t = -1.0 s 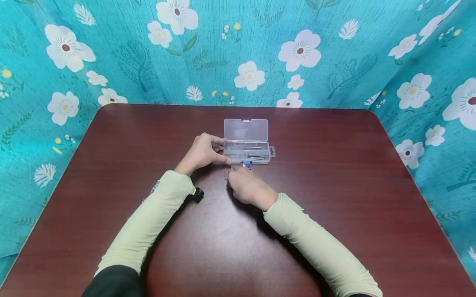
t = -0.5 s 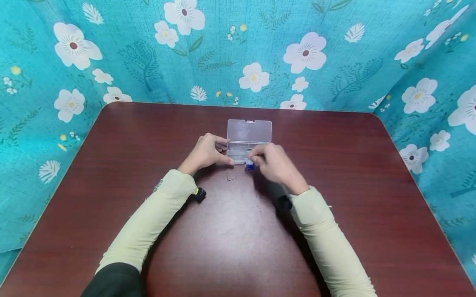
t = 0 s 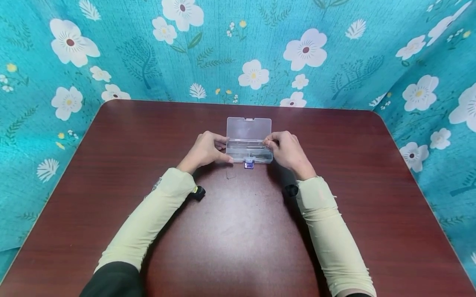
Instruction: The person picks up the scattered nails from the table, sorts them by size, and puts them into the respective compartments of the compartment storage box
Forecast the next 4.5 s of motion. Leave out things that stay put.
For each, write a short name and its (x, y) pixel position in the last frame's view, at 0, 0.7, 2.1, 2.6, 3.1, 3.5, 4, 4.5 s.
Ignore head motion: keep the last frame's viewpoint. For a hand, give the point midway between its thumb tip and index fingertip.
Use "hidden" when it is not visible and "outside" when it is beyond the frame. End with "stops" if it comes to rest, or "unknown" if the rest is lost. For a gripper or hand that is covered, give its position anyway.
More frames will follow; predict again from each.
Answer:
thin silver nail: (231, 177) (231, 177) (231, 179) (239, 158) (249, 148) (255, 148) (256, 142) hidden
right hand: (269, 143) (265, 147) (241, 182) (246, 160) (258, 149) (269, 148) (269, 145) (255, 157)

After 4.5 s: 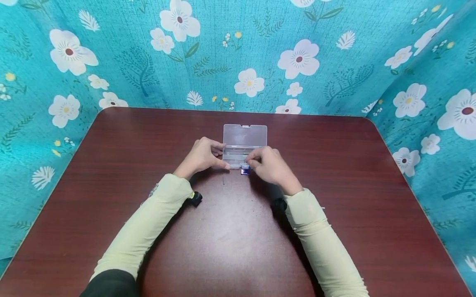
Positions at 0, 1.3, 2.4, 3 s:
thin silver nail: (224, 181) hidden (237, 157) (252, 154)
right hand: (251, 162) (234, 185) (245, 159) (264, 155)

